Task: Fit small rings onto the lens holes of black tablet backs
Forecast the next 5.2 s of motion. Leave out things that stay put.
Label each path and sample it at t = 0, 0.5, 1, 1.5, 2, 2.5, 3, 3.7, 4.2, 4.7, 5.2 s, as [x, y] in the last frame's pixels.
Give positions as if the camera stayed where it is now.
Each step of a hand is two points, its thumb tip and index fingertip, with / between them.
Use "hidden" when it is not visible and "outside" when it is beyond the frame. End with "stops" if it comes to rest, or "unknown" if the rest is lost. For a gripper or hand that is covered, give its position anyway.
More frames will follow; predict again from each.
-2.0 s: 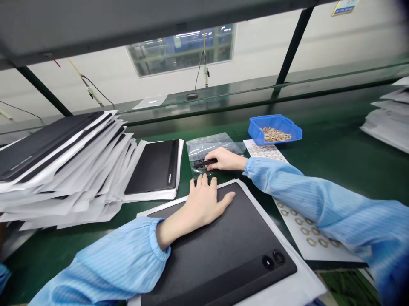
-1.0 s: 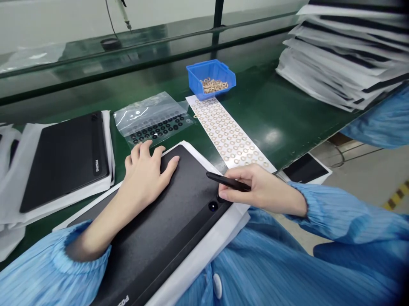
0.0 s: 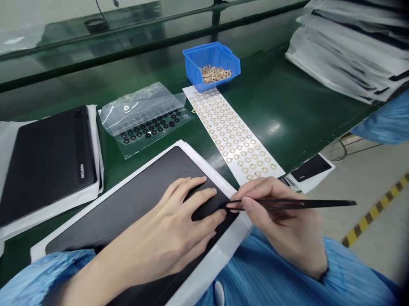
black tweezers: [291, 204] [291, 205] [289, 203] [288, 202] [277, 189] [286, 197] [281, 193] [283, 195] [281, 189] [278, 187] [290, 185]
right hand: [242, 201]/[243, 205] [237, 201]/[244, 209] [237, 200]/[244, 209] [238, 200]/[245, 209] [234, 196]/[240, 207] [234, 198]/[241, 208] [235, 199]/[245, 210] [235, 200]/[245, 212] [239, 204]/[239, 202] [238, 204]/[240, 203] [251, 200]/[253, 199]

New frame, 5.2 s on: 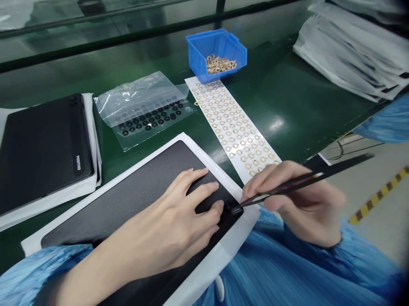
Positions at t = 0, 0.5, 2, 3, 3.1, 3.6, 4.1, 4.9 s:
black tweezers: [302, 181] [201, 75] [193, 127] [190, 114] [199, 110] [242, 93] [278, 115] [268, 137]
black tablet back with white sheet: [143, 225] [143, 225] [171, 232] [161, 239] [178, 227] outside [19, 154] [29, 151]
left hand: [217, 225]/[223, 210] [216, 228]/[222, 211] [174, 153]/[162, 161] [136, 147]/[137, 162] [139, 163]/[138, 166] outside [6, 105]/outside [242, 211]/[237, 171]
right hand: [258, 196]/[261, 194] [186, 95]/[191, 97] [175, 138]/[195, 147] [172, 131]/[197, 136] unknown

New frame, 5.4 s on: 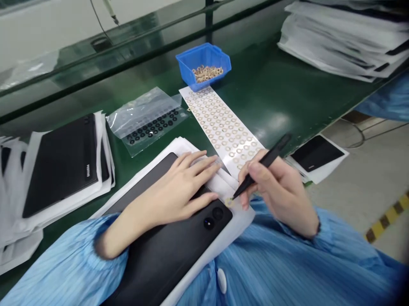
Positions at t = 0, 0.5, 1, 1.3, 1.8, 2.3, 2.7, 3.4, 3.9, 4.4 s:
black tweezers: [262, 166] [248, 179] [250, 179] [250, 179] [255, 180] [268, 186] [268, 190] [256, 191] [241, 1] [165, 54]
small gold adhesive ring: [229, 202] [215, 212] [216, 212] [215, 212] [216, 212] [217, 210] [216, 210] [218, 227] [207, 56] hidden
left hand: [219, 199]/[222, 171] [202, 234]/[213, 228] [204, 236]/[215, 228] [204, 235]/[215, 227] [205, 236]/[215, 222] [212, 237]/[219, 213] [211, 235]/[221, 213] [205, 227]/[211, 213] [205, 222]/[210, 212] [179, 176]/[178, 163]
right hand: [251, 162]/[249, 173] [230, 181]/[237, 190] [229, 183]/[238, 191] [228, 184]/[238, 192] [228, 188]/[236, 195] [235, 197]/[236, 200] [232, 201]/[235, 198] [233, 203]/[236, 204] [225, 11]/[227, 18] [170, 69]/[174, 75]

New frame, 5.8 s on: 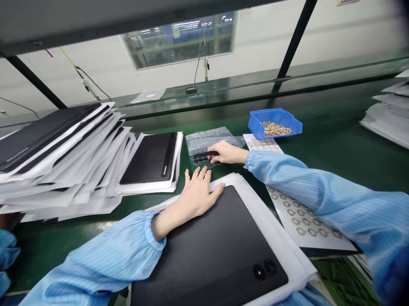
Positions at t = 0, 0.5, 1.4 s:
black tweezers: [206, 154] [265, 199] [283, 250]
right hand: [212, 160]/[210, 161] [254, 211]/[257, 214] [275, 258]/[289, 274]

